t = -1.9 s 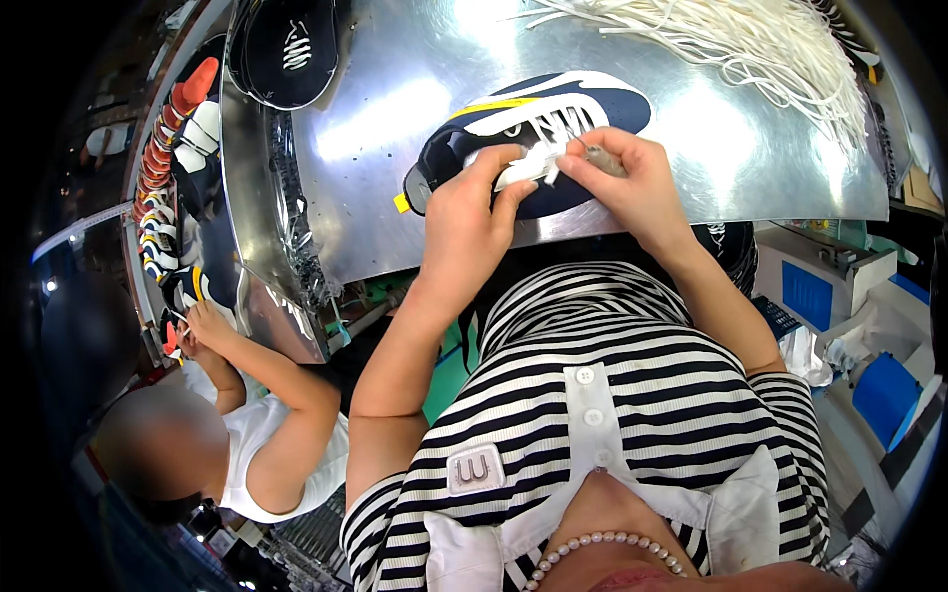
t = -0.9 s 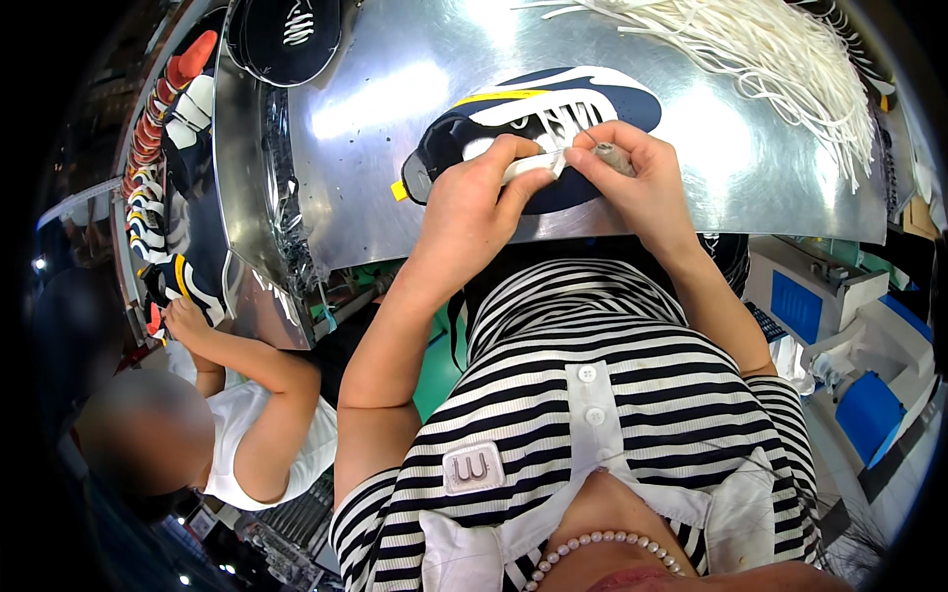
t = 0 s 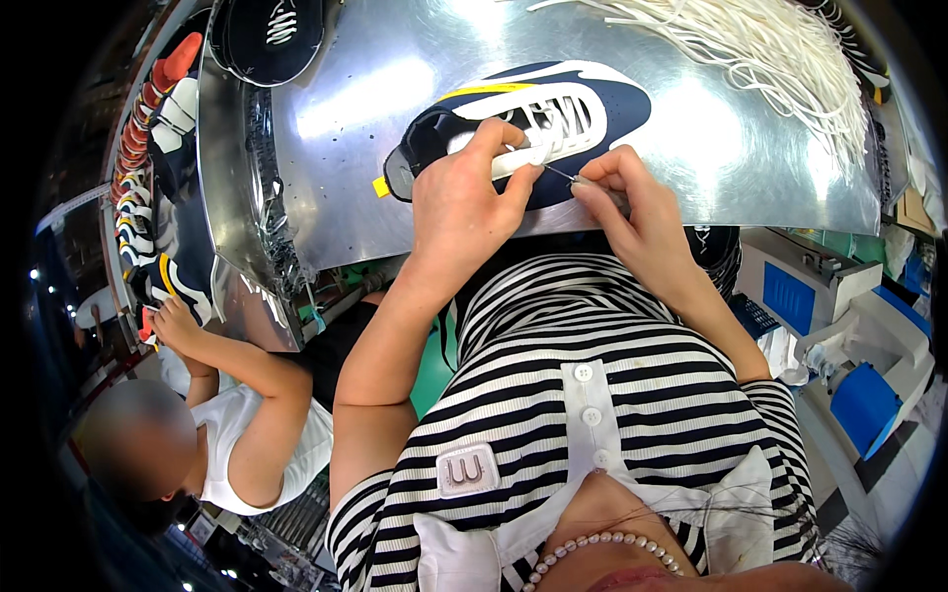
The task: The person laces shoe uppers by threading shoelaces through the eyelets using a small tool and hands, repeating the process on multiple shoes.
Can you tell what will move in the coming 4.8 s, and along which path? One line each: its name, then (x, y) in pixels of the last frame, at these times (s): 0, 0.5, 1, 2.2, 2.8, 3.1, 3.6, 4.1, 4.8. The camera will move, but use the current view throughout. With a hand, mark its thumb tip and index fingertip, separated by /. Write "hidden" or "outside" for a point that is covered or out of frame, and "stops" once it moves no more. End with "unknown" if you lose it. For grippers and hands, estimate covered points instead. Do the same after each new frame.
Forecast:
navy and white shoe upper: (521, 130) (527, 130) (521, 135) (536, 153) (538, 168) (468, 184) (271, 40) (262, 19) (262, 19)
navy and white shoe upper: hidden hidden hidden hidden hidden outside outside outside (503, 105)
small lacing awl: (592, 185) (588, 172) (594, 181) (629, 163) (628, 66) (622, 82) (613, 104) (618, 117) hidden
white shoelace: (554, 124) (558, 133) (558, 127) (567, 145) (586, 164) (538, 173) (268, 45) (256, 25) (256, 25)
left hand: (538, 168)/(518, 145) (544, 192)/(524, 151) (541, 171)/(527, 151) (538, 197)/(535, 169) (467, 241)/(439, 222) (394, 205)/(408, 151) outside outside (402, 158)/(417, 139)
right hand: (579, 187)/(593, 179) (570, 176)/(576, 163) (584, 188)/(588, 176) (610, 167)/(611, 160) (623, 73)/(617, 69) (561, 93)/(547, 97) (616, 104)/(610, 98) (597, 115)/(604, 103) outside

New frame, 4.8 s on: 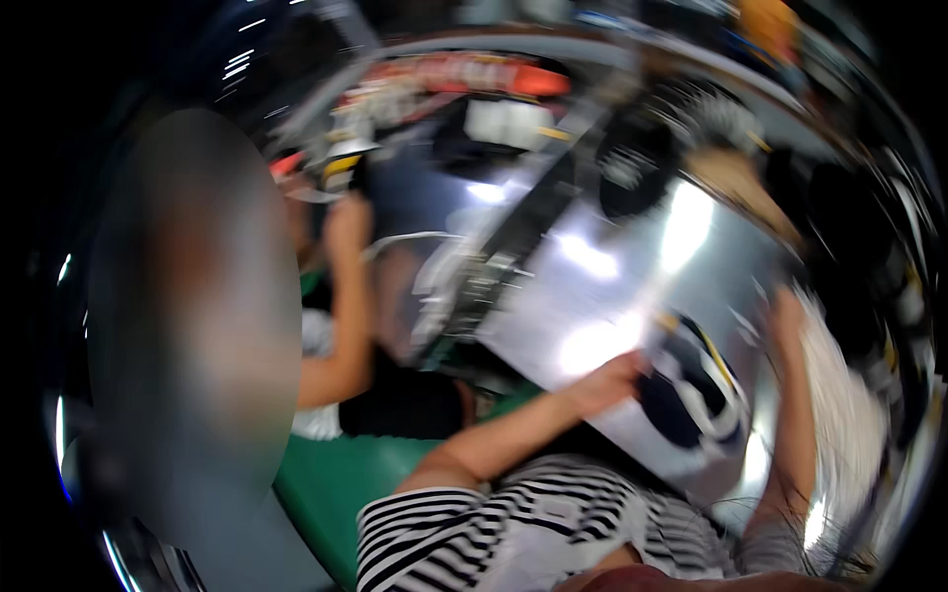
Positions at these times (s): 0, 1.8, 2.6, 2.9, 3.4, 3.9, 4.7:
navy and white shoe upper: (693, 385) outside (702, 379) (712, 367) (696, 383) (697, 384) (674, 363)
small lacing awl: hidden hidden hidden (755, 416) (725, 427) (733, 424) hidden
white shoelace: hidden hidden hidden (731, 428) (703, 443) (711, 432) (677, 417)
left hand: (623, 362)/(637, 358) outside (724, 358)/(718, 382) (730, 369)/(733, 383) (714, 396)/(712, 395) (715, 397)/(717, 395) (693, 382)/(695, 388)

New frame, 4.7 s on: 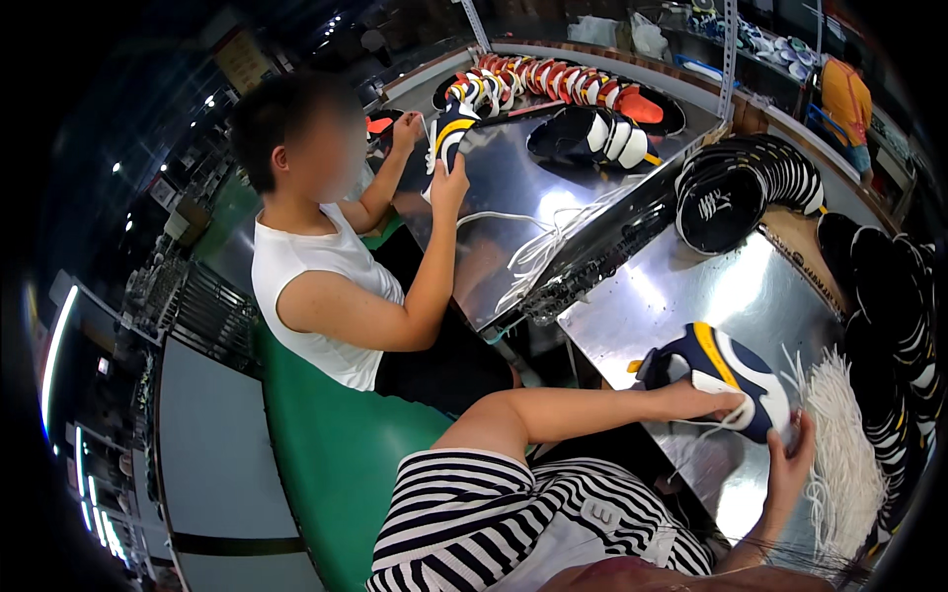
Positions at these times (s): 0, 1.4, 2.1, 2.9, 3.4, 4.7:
navy and white shoe upper: (717, 382) (766, 323) (786, 369) (792, 364) (805, 333) (720, 402)
small lacing awl: hidden (684, 540) (769, 438) (770, 463) (691, 556) (744, 461)
white shoelace: (711, 429) (736, 426) (751, 422) (781, 419) (763, 429) (752, 430)
left hand: (733, 397)/(732, 406) (755, 358)/(759, 340) (765, 401)/(776, 392) (765, 403)/(777, 393) (778, 371)/(785, 350) (739, 425)/(729, 414)
right hand: (773, 435)/(790, 416) (675, 540)/(683, 538) (768, 431)/(757, 425) (750, 449)/(751, 459) (676, 552)/(681, 547) (744, 456)/(742, 455)

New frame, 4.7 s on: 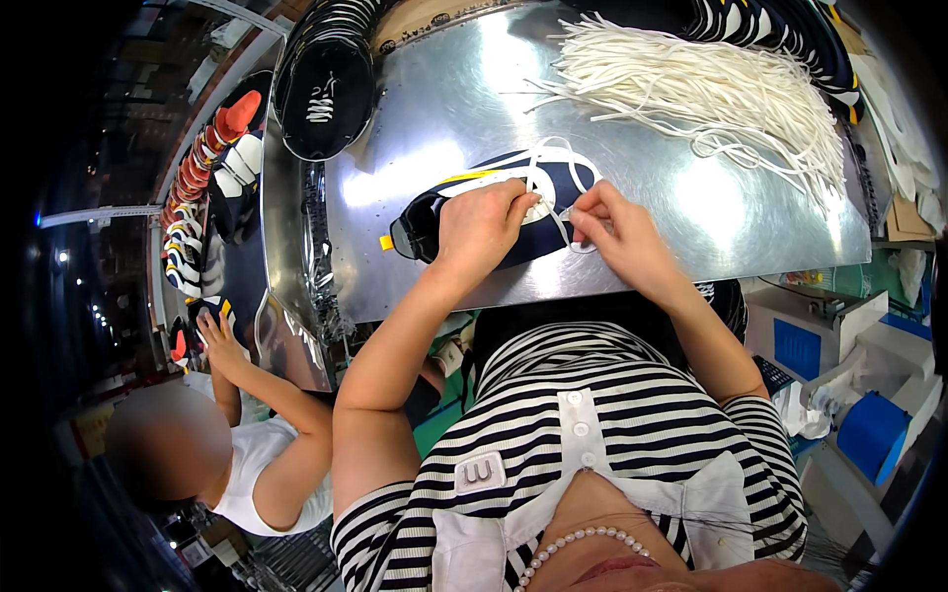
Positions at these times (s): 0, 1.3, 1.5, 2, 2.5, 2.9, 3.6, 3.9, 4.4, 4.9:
navy and white shoe upper: (496, 207) (506, 200) (498, 195) (506, 186) (522, 197) (519, 169) (500, 199) (510, 197) (491, 189) (501, 193)
small lacing awl: (587, 216) (667, 162) (621, 163) (617, 156) hidden hidden hidden (617, 168) (552, 178) (630, 71)
white shoelace: (557, 185) (576, 259) (572, 272) (543, 251) (558, 235) (533, 217) (525, 181) (528, 187) (523, 194) (549, 155)
left hand: (537, 199)/(521, 201) (523, 241)/(526, 229) (518, 231)/(519, 219) (511, 199)/(512, 194) (539, 205)/(538, 197) (476, 179)/(470, 177) (471, 172)/(466, 171) (509, 165)/(501, 155) (508, 174)/(498, 169) (505, 207)/(496, 200)
right hand: (576, 214)/(580, 212) (632, 194)/(641, 171) (575, 183)/(598, 149) (576, 166)/(593, 143) (603, 168)/(605, 159) (601, 159)/(605, 152) (610, 169)/(625, 150) (578, 168)/(566, 150) (523, 184)/(519, 176) (596, 77)/(593, 63)

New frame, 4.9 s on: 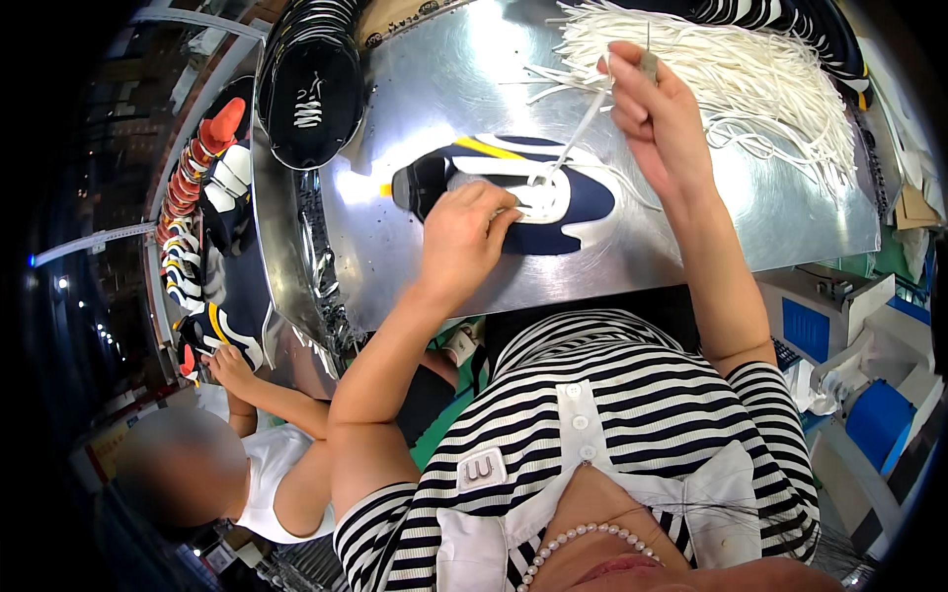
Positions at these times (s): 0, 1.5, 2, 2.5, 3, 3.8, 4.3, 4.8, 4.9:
navy and white shoe upper: (511, 194) (510, 195) (514, 204) (491, 212) (503, 227) (479, 243) (482, 248) (492, 236) (493, 235)
small lacing awl: (649, 64) (585, 199) (589, 225) hidden hidden hidden (550, 194) (549, 262) (549, 260)
white shoelace: (563, 155) (552, 214) (558, 233) (542, 227) (545, 192) (386, 242) (525, 217) stops
left hand: (516, 210)/(506, 202) (525, 202)/(520, 190) (530, 212)/(519, 196) (528, 221)/(520, 206) (526, 212)/(528, 204) (208, 338)/(207, 319) (513, 270)/(498, 263) (511, 263)/(486, 253) (514, 266)/(492, 256)
right hand: (612, 71)/(606, 53) (547, 216)/(557, 185) (569, 225)/(572, 213) (555, 213)/(560, 206) (551, 159)/(542, 151) (542, 157)/(541, 146) (553, 196)/(548, 175) (547, 264)/(548, 248) (546, 262)/(549, 248)

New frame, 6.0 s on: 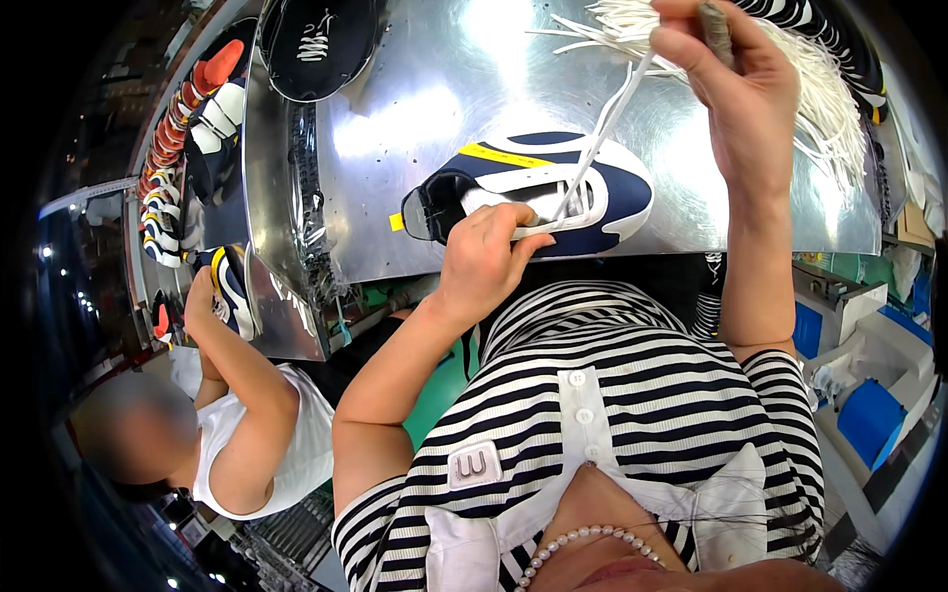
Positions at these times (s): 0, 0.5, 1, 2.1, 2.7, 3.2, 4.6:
navy and white shoe upper: (533, 194) (513, 200) (517, 192) (529, 186) (486, 112) (494, 133) (521, 153)
small lacing awl: (717, 33) (548, 146) (573, 182) (588, 149) (651, 198) hidden (589, 151)
white shoelace: (592, 145) (554, 195) (551, 192) (557, 185) (514, 111) (568, 131) (556, 143)
left hand: (546, 240)/(529, 217) (534, 191)/(501, 163) (521, 190)/(498, 167) (523, 218)/(494, 173) (520, 151)/(500, 140) (543, 171)/(534, 151) (558, 172)/(539, 156)
right hand: (597, 96)/(583, 78) (522, 171)/(518, 159) (565, 187)/(571, 175) (594, 159)/(586, 141) (617, 212)/(607, 198) (585, 178)/(596, 177) (563, 152)/(560, 140)

